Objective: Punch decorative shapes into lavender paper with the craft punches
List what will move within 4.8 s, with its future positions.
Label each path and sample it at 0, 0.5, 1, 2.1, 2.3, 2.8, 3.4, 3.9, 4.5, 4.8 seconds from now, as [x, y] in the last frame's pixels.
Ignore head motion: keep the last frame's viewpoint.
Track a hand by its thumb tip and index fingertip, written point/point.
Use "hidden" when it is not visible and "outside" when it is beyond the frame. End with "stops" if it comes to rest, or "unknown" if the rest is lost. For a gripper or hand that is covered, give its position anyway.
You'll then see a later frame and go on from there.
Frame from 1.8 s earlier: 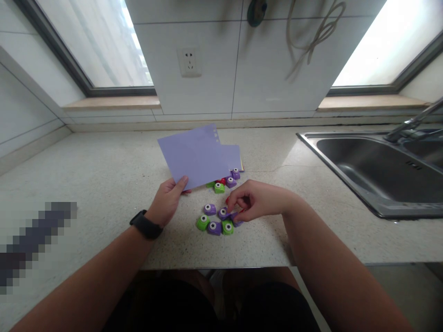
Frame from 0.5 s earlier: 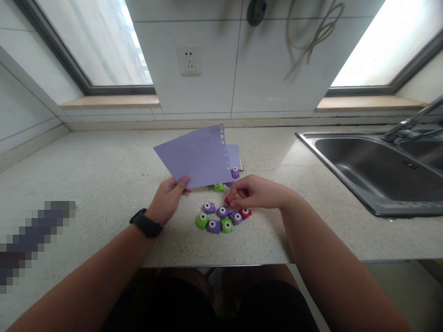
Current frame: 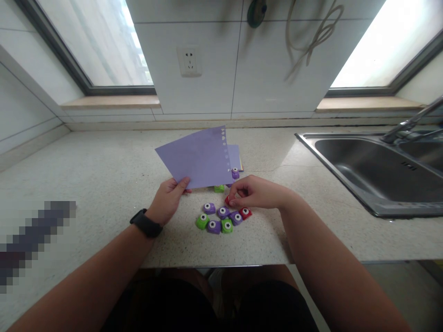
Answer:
purple craft punch: [210, 208] [210, 208] [210, 208] [210, 208] [210, 208] [210, 208] [209, 205] [237, 160] [242, 163] [234, 182]
right hand: [232, 206]/[232, 205] [232, 202]/[232, 204] [232, 199]/[231, 203] [228, 211]/[225, 209] [220, 219]/[220, 214] [207, 234]/[217, 220] [210, 209]/[210, 204] [235, 167]/[237, 157] [241, 165]/[240, 159] [231, 184]/[226, 179]

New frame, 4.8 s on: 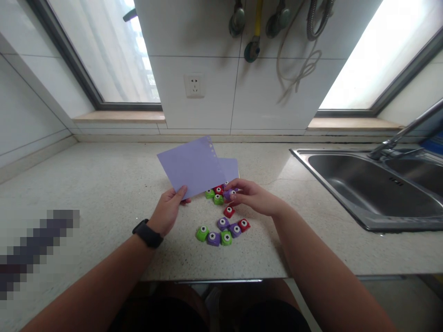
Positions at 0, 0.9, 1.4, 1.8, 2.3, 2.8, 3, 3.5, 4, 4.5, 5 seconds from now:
purple craft punch: [233, 195] [239, 173] [235, 180] [233, 181] [230, 185] [230, 187] stops
left hand: [187, 187]/[190, 190] [190, 189]/[193, 192] [192, 190]/[193, 197] [192, 189]/[192, 198] [192, 190]/[192, 199] [193, 191]/[192, 202] [193, 191]/[192, 200] [192, 191]/[193, 199] [193, 192]/[191, 202] stops
right hand: [230, 196]/[226, 192] [240, 177]/[239, 169] [236, 180]/[234, 174] [233, 181]/[233, 175] [229, 191]/[229, 181] [228, 196]/[228, 183] [228, 196]/[227, 184] [228, 195]/[227, 185] [228, 198]/[226, 187] [227, 197]/[227, 188] [228, 197]/[229, 188]

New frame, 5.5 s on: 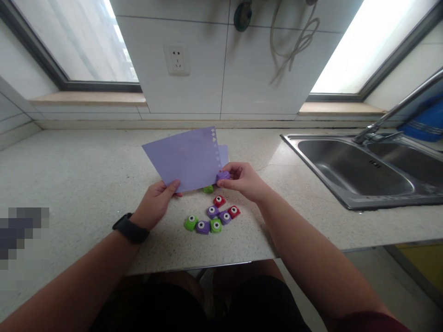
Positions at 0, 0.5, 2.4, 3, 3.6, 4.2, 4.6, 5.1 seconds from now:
lavender paper sheet with punched edge: [185, 160] [186, 159] hidden [176, 186] [175, 167] [177, 154] stops
purple craft punch: [223, 176] [222, 176] [226, 185] [222, 184] [224, 176] [232, 160] [234, 156] [231, 175]
right hand: [217, 185]/[219, 176] [217, 188]/[219, 177] [218, 192]/[218, 182] [216, 195]/[214, 181] [217, 185]/[218, 172] [226, 167]/[226, 154] [235, 156]/[229, 152] [227, 171]/[230, 176]

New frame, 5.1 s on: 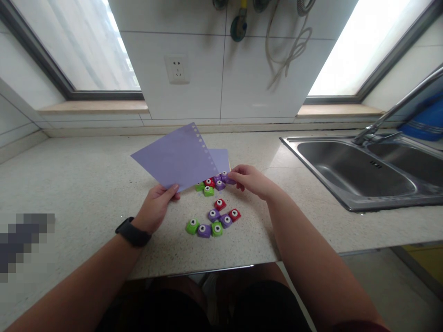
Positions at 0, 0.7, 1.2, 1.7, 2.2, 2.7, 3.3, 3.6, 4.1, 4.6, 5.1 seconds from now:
red craft punch: [219, 205] [219, 205] [219, 205] [219, 205] [220, 204] [222, 198] [225, 176] [227, 172] [228, 170] [230, 163] [231, 166]
right hand: [228, 174]/[230, 180] [227, 183]/[230, 182] [224, 181]/[225, 181] [223, 199]/[216, 196] [226, 205]/[217, 205] [224, 199]/[226, 195] [226, 175]/[233, 172] [228, 171]/[227, 165] [226, 174]/[225, 164] [229, 168]/[234, 161] [224, 172]/[232, 162]

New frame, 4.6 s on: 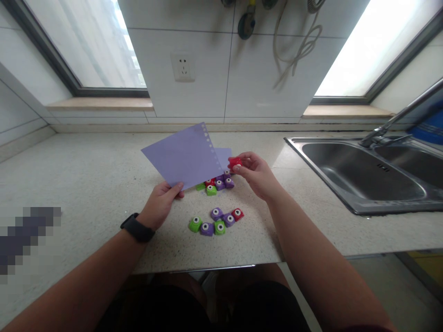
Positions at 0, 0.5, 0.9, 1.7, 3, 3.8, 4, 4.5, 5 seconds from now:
red craft punch: [235, 162] [235, 166] [230, 166] [218, 179] [220, 178] [222, 177] stops
right hand: [234, 167]/[238, 160] [228, 171]/[236, 161] [224, 174]/[225, 161] [214, 186]/[216, 180] [214, 184]/[216, 180] [217, 185]/[219, 180] stops

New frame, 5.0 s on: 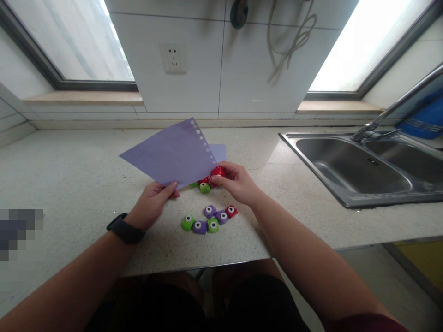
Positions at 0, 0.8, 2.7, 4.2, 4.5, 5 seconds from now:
lavender paper sheet with punched edge: [172, 155] [172, 155] [159, 200] [181, 180] [177, 171] [178, 167]
red craft punch: [217, 172] [217, 174] [210, 197] [220, 177] stops
left hand: [178, 184]/[177, 194] [179, 184]/[179, 195] [169, 186]/[174, 173] [179, 185]/[180, 192] [178, 182]/[180, 183] [176, 181]/[179, 176]
right hand: [210, 179]/[212, 178] [210, 181]/[213, 178] [206, 202]/[200, 195] [211, 187]/[214, 181] [212, 183]/[214, 179] [212, 183]/[216, 178]

